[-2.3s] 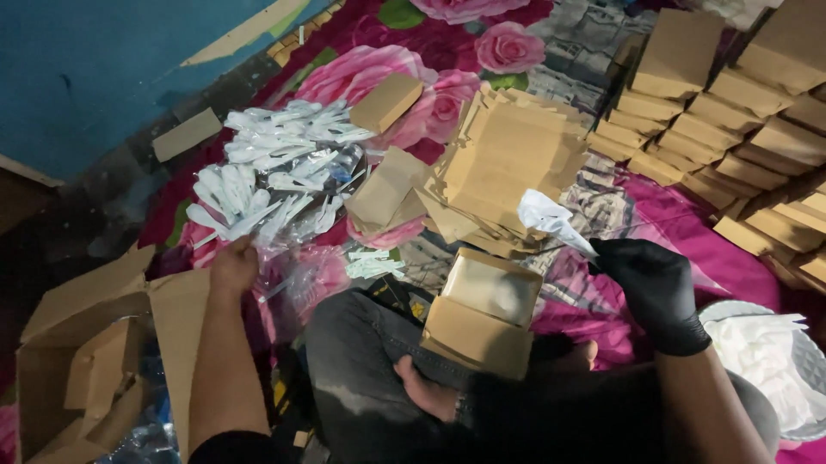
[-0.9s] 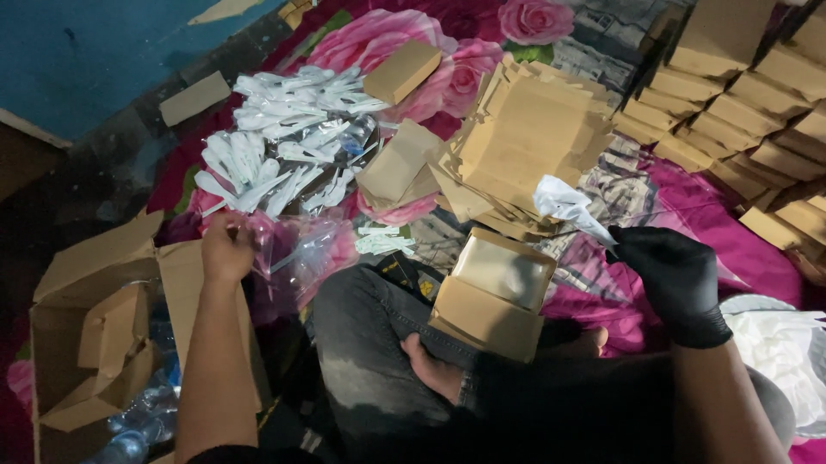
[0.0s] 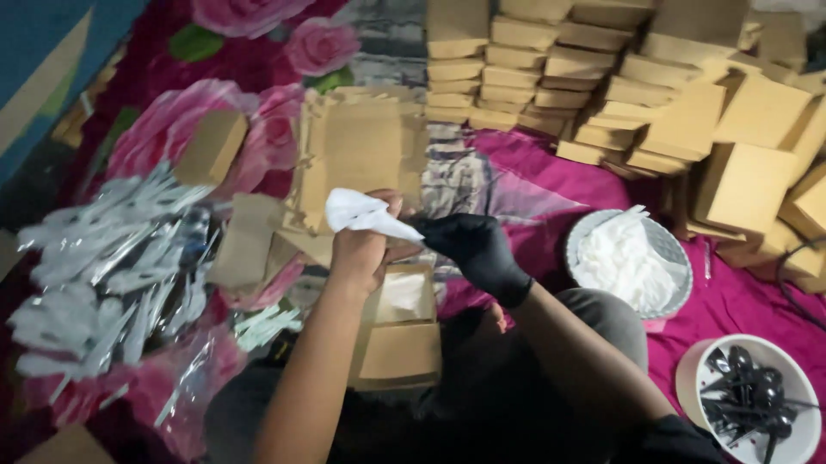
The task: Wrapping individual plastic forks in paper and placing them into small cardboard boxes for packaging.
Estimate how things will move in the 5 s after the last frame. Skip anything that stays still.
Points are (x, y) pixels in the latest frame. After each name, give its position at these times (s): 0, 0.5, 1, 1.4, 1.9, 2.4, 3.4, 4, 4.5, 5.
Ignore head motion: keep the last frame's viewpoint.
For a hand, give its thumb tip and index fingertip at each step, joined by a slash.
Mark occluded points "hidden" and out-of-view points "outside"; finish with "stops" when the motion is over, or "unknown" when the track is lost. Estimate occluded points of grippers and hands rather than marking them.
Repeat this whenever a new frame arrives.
black plastic utensil wrapped in white napkin: (370, 217) (395, 192) (401, 180) (419, 165) (404, 197) (382, 233) (391, 218) (384, 223) (409, 192) (391, 229)
clear plastic sleeve: (394, 229) (436, 247) (445, 293) (395, 268) (327, 257) (313, 253) (312, 252) (302, 246) (303, 256) (320, 254)
left hand: (399, 200)/(397, 196) (440, 259)/(437, 240) (455, 309)/(458, 300) (407, 279)/(408, 268) (315, 252)/(330, 238) (297, 248)/(299, 241) (305, 252)/(288, 238) (287, 260)/(277, 231) (307, 256)/(303, 251) (319, 258)/(322, 239)
right hand: (422, 244)/(426, 230) (445, 223)/(448, 212) (443, 214)/(447, 205) (464, 209)/(466, 196) (447, 222)/(449, 209) (434, 235)/(434, 229) (438, 227)/(440, 223) (434, 232)/(435, 226) (457, 211)/(459, 206) (443, 218)/(442, 213)

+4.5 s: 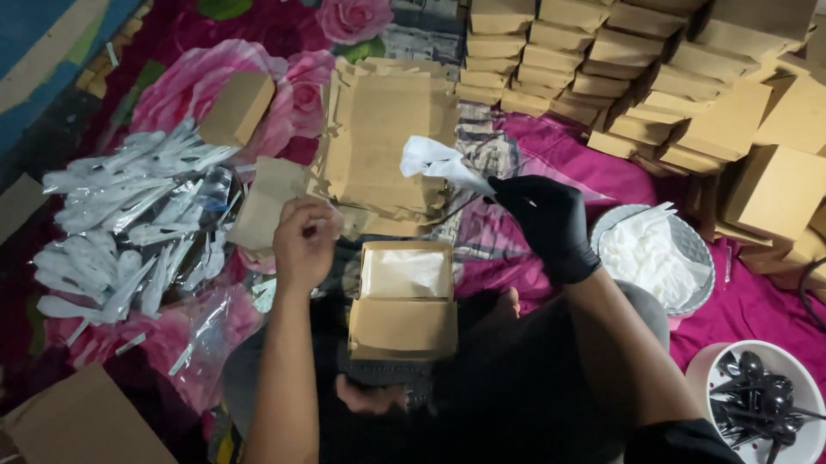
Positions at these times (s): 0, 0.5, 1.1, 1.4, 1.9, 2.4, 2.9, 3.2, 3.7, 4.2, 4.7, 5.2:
black plastic utensil wrapped in white napkin: (445, 165) (427, 200) (411, 219) (412, 215) (405, 233) (406, 246) (406, 255) (410, 256) (426, 242) stops
clear plastic sleeve: (330, 222) (349, 221) (345, 258) (344, 257) (346, 257) (358, 264) (367, 273) (355, 288) (372, 276) (381, 263) (408, 250) (414, 249)
left hand: (334, 223)/(332, 217) (348, 224)/(351, 207) (354, 256)/(360, 239) (344, 253)/(355, 234) (348, 245)/(359, 235) (364, 255)/(372, 243) (383, 253)/(391, 243) (404, 246)/(417, 235) (412, 258)/(419, 220) (411, 252)/(408, 229) (414, 253)/(415, 229) (419, 252)/(423, 222)
right hand: (492, 188)/(495, 184) (481, 193)/(481, 187) (484, 223)/(466, 219) (486, 221)/(471, 215) (475, 232)/(458, 226) (472, 238)/(457, 236) (466, 248)/(452, 245) (459, 247)/(450, 247) (457, 244)/(457, 235) (465, 229)/(464, 228) (475, 217)/(468, 193) (465, 223)/(463, 209)

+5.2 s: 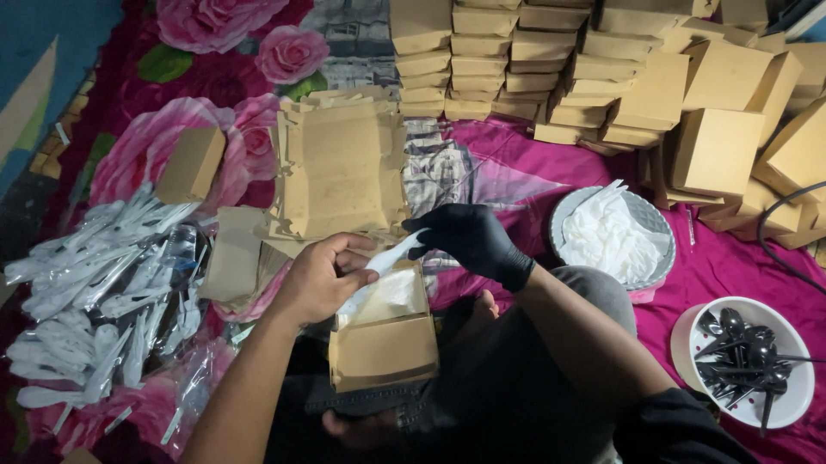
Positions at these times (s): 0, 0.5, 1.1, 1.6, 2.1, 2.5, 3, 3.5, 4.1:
black plastic utensil wrapped in white napkin: (378, 266) (383, 249) (383, 252) (385, 254) (391, 250) (397, 251) (392, 260) (397, 257) (388, 266)
clear plastic sleeve: (369, 275) (377, 258) (379, 257) (382, 257) (389, 253) (394, 253) (392, 260) (397, 257) (388, 263)
left hand: (376, 276)/(376, 245) (380, 263)/(372, 237) (380, 262)/(374, 230) (387, 264)/(380, 228) (393, 259)/(383, 229) (394, 252)/(395, 246) (396, 241)/(401, 266) (392, 244)/(402, 228) (397, 270)/(392, 225)
right hand: (413, 240)/(408, 227) (412, 229)/(433, 184) (413, 234)/(411, 214) (409, 234)/(413, 210) (418, 226)/(419, 219) (419, 223)/(420, 217) (408, 238)/(407, 228) (407, 234)/(404, 225) (404, 241)/(406, 231)

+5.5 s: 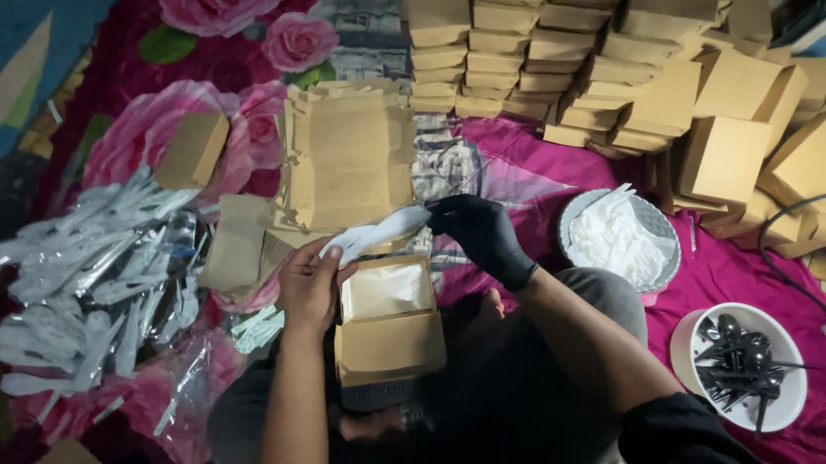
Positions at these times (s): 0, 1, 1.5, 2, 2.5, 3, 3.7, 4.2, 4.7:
black plastic utensil wrapped in white napkin: (373, 235) (350, 250) (347, 253) (333, 252) (341, 252) (199, 274) (115, 313) (161, 289) (260, 254)
clear plastic sleeve: (376, 233) (352, 249) (350, 253) (336, 253) (344, 253) (205, 273) (122, 310) (167, 287) (266, 251)
paper-wrapped toothpick: hidden hidden hidden hidden hidden hidden hidden (345, 250) (378, 249)
left hand: (338, 247)/(333, 237) (319, 257)/(311, 249) (341, 255)/(332, 250) (318, 251)/(316, 250) (319, 253)/(325, 239) (198, 276)/(197, 266) (115, 314)/(116, 316) (168, 283)/(164, 286) (270, 255)/(254, 245)
right hand: (432, 221)/(429, 209) (401, 246)/(403, 227) (394, 259)/(393, 248) (389, 268)/(388, 259) (398, 271)/(391, 251) (382, 290)/(365, 265) (287, 319)/(293, 302) (367, 250)/(357, 243) (408, 258)/(401, 245)

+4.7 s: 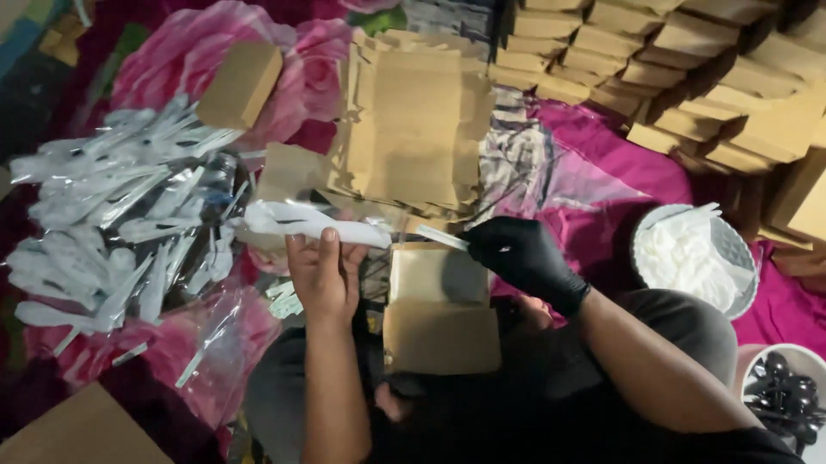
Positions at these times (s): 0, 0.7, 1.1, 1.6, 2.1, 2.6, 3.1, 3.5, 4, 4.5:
black plastic utensil wrapped in white napkin: (316, 226) (339, 234) (373, 237) (374, 243) (374, 245) (375, 246) (380, 246) (377, 247) (376, 242) (370, 242)
clear plastic sleeve: (323, 223) (345, 233) (378, 235) (378, 241) (378, 242) (378, 244) (382, 244) (381, 245) (380, 240) (376, 240)
paper-wrapped toothpick: (444, 238) (439, 244) (425, 238) (416, 242) (412, 239) (411, 239) (415, 241) (410, 240) (404, 235) (388, 231)
left hand: (329, 230)/(309, 214) (352, 239)/(328, 218) (380, 243)/(364, 225) (399, 242)/(388, 235) (403, 242)/(397, 239) (404, 244)/(400, 246) (410, 244)/(403, 242) (406, 243)/(393, 236) (402, 244)/(393, 243) (383, 235)/(381, 235)
right hand: (476, 254)/(472, 239) (469, 253)/(466, 245) (451, 249)/(455, 237) (448, 254)/(447, 209) (446, 250)/(443, 223) (444, 251)/(448, 211) (444, 254)/(446, 213) (418, 268)/(428, 226) (433, 253)/(434, 215) (457, 245)/(447, 236)

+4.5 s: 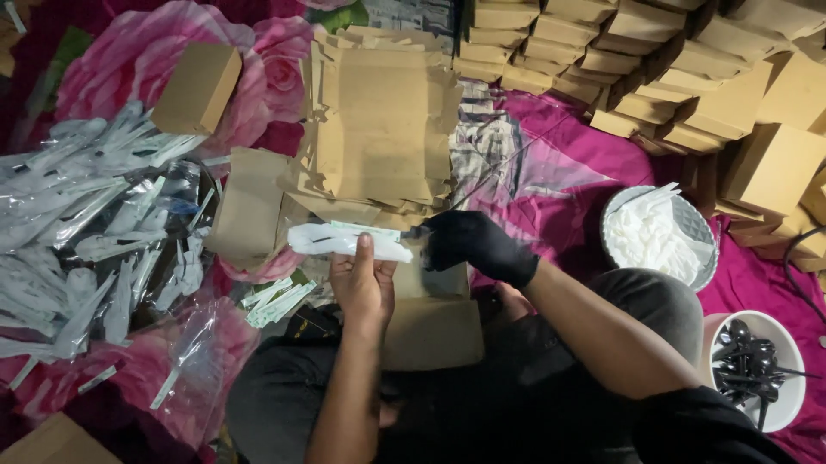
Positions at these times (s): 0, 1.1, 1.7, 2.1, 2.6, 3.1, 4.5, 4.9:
black plastic utensil wrapped in white napkin: (350, 242) (371, 248) (394, 256) (411, 262) (435, 271) (445, 295) (426, 283) (425, 266)
clear plastic sleeve: (355, 240) (373, 245) (432, 255) (437, 264) (437, 265) (443, 290) (428, 278) (427, 264)
left hand: (362, 234)/(360, 234) (408, 248)/(403, 248) (447, 281)/(430, 235) (438, 270)/(439, 262) (429, 258)/(431, 252) (422, 255)/(421, 245) (426, 248)/(439, 244) (381, 259)/(381, 250)
right hand: (437, 239)/(427, 231) (428, 235)/(433, 215) (439, 266)/(436, 252) (439, 263)/(422, 230) (438, 254)/(440, 245) (440, 250)/(440, 242) (443, 256)/(444, 258) (462, 238)/(465, 236)

